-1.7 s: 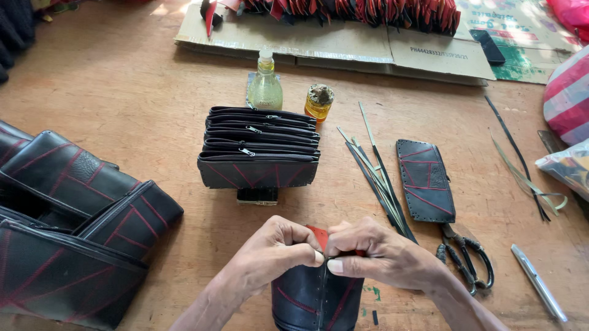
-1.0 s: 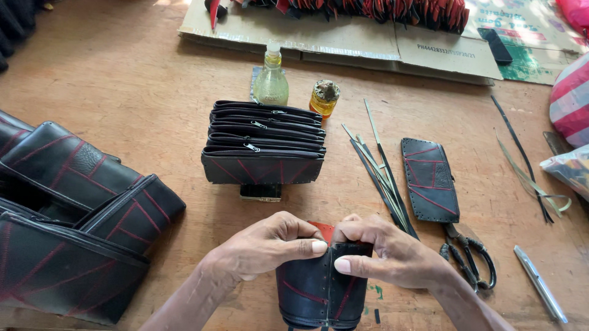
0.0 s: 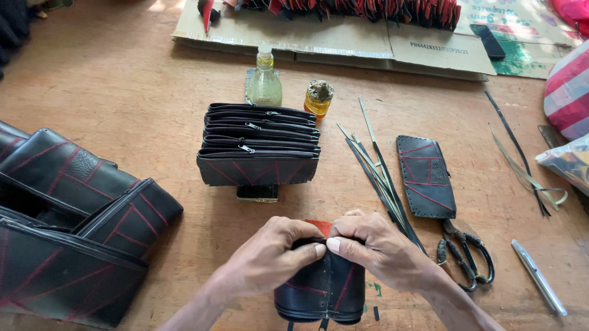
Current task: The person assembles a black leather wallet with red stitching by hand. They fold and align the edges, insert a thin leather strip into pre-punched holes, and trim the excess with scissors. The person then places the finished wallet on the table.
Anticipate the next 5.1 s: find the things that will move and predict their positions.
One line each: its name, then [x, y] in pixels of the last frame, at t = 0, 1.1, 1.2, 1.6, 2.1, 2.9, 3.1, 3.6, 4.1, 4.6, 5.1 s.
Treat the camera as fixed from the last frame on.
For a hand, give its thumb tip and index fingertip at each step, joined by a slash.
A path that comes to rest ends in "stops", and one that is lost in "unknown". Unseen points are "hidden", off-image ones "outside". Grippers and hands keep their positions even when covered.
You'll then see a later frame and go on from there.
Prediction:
black leather wallet with red stitching and orange lining: [320, 279] [357, 235] [363, 217] [374, 247] [321, 268] [318, 274] [319, 274] [327, 275] [318, 241] [313, 238] [325, 249]
left hand: [324, 250]/[322, 252] outside/[371, 323] [337, 303]/[333, 270] [304, 285]/[295, 232] [321, 245]/[331, 222] [320, 243]/[323, 244] [325, 252]/[319, 251] [331, 248]/[332, 251] [310, 233]/[325, 221] [327, 235]/[336, 229] [337, 283]/[344, 240]
right hand: [330, 244]/[341, 250] [395, 225]/[366, 224] [404, 208]/[385, 200] [417, 231]/[382, 211] [372, 256]/[352, 240] [341, 243]/[332, 254] [340, 247]/[344, 255] [341, 241]/[335, 225] [338, 237]/[352, 211] [333, 233]/[350, 215] [331, 252]/[335, 218]

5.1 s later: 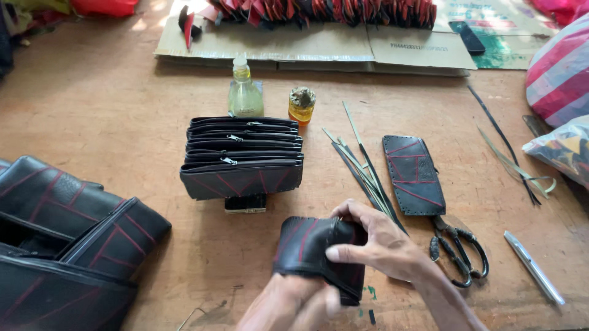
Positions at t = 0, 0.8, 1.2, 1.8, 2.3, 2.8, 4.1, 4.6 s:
black leather wallet with red stitching and orange lining: [318, 256] [319, 272] [317, 274] [318, 281] [322, 302] [324, 310] [325, 299] [323, 292]
left hand: [330, 289]/[335, 245] [318, 261]/[320, 249] [314, 257]/[316, 250] [316, 264]/[319, 249] [317, 270]/[320, 281] [324, 288]/[325, 293] [325, 279]/[333, 274] [316, 249]/[321, 258]
right hand: [323, 259]/[327, 223] [331, 267]/[333, 258] [329, 252]/[332, 257] [326, 262]/[340, 265] [335, 269]/[334, 275] [340, 287]/[347, 290] [339, 262]/[344, 268] [337, 247]/[339, 220]

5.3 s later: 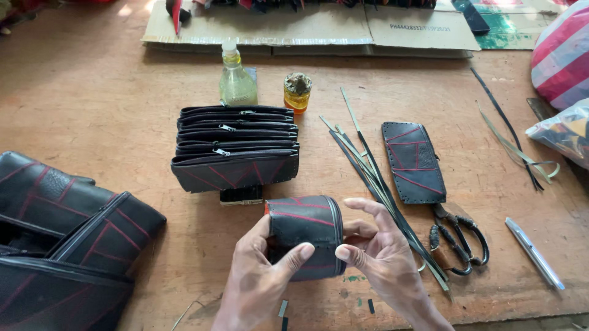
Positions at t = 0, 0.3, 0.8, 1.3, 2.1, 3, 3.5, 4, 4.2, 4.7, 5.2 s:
black leather wallet with red stitching and orange lining: [306, 236] [307, 242] [306, 243] [314, 255] [323, 265] [323, 281] [322, 283] [324, 282] [326, 284] stops
left hand: [313, 249]/[305, 221] [304, 260]/[298, 223] [310, 249]/[306, 231] [320, 253]/[310, 215] [335, 317]/[358, 292] [314, 241]/[316, 224] [318, 241]/[316, 223] [318, 242]/[320, 219] [320, 244]/[322, 221] [315, 239]/[322, 228] [317, 241]/[322, 228]
right hand: [340, 251]/[345, 206] [338, 261]/[331, 219] [330, 245]/[331, 225] [337, 263]/[342, 228] [355, 241]/[340, 229] [325, 254]/[333, 241] [322, 252]/[332, 242] [327, 234]/[322, 227] [328, 237]/[326, 232] [327, 237]/[327, 230] [325, 239]/[328, 236]

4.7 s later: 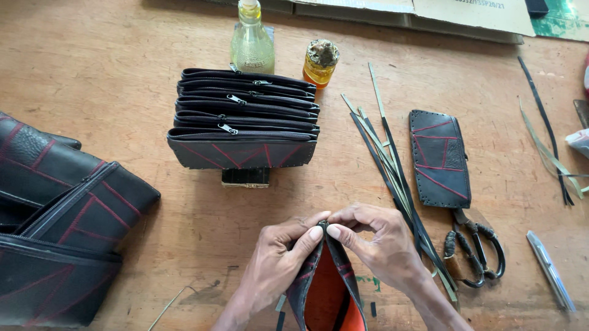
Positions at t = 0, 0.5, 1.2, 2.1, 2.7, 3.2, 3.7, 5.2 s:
black leather wallet with red stitching and orange lining: [326, 280] [325, 282] [325, 284] [326, 285] [324, 287] [316, 285] stops
left hand: [319, 231]/[327, 218] [321, 233]/[327, 218] [319, 237]/[324, 212] [316, 254]/[318, 213] [317, 251]/[319, 211] [310, 263]/[305, 208] [313, 265]/[306, 212] [312, 302]/[297, 220]
right hand: [332, 230]/[332, 220] [330, 231]/[333, 228] [333, 243]/[331, 231] [333, 253]/[329, 230] [328, 255]/[337, 240] [330, 256]/[337, 241] [329, 270]/[341, 249] [333, 287]/[342, 275]

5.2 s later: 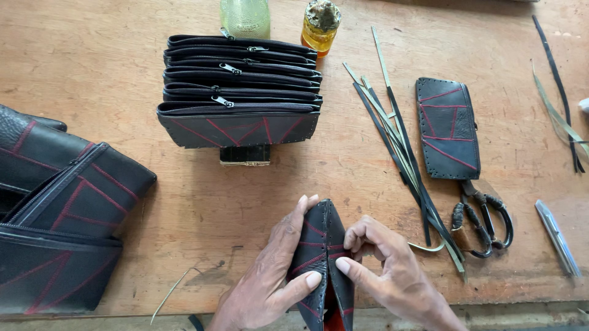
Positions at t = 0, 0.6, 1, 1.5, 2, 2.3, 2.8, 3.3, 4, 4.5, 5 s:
black leather wallet with red stitching and orange lining: [322, 265] [322, 265] [321, 266] [321, 268] [322, 265] [326, 266] [324, 266] [320, 261] [314, 240] [321, 243] [321, 244]
left hand: [319, 278]/[301, 197] [318, 274]/[303, 199] [316, 279]/[301, 197] [314, 282]/[301, 197] [316, 273]/[310, 199] [320, 267]/[311, 200] [319, 260]/[311, 199] [315, 237]/[309, 200] [322, 254]/[296, 219] [328, 268]/[327, 217] [326, 263]/[314, 231]
right hand: [339, 263]/[348, 251] [335, 262]/[347, 253] [333, 264]/[348, 251] [329, 273]/[347, 251] [331, 264]/[346, 251] [328, 255]/[350, 248] [326, 258]/[347, 248] [322, 223]/[339, 226] [333, 245]/[339, 220] [330, 230]/[346, 219] [330, 226]/[341, 226]

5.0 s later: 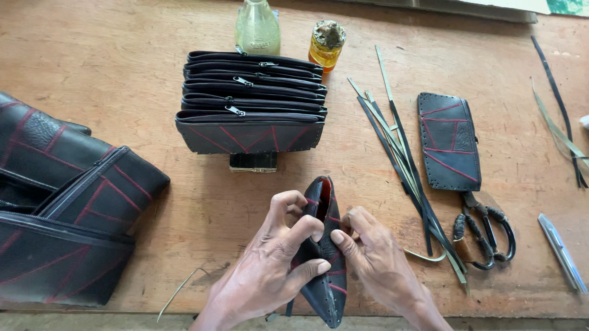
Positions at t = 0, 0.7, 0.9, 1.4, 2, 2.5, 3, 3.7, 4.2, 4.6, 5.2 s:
left hand: [328, 269]/[317, 237] [324, 252]/[300, 222] [319, 251]/[305, 223] [319, 255]/[328, 216] [320, 256]/[317, 219] [317, 243]/[312, 225] [324, 240]/[312, 216] [323, 235]/[312, 218] [326, 237]/[317, 215] [327, 240]/[317, 222] [327, 241]/[313, 214]
right hand: [333, 233]/[344, 234] [336, 246]/[347, 235] [334, 247]/[342, 227] [330, 245]/[338, 230] [328, 241]/[336, 230] [329, 246]/[341, 236] [335, 237]/[350, 229] [340, 230]/[363, 236] [338, 231]/[361, 236] [337, 241]/[360, 243] [340, 229]/[354, 228]

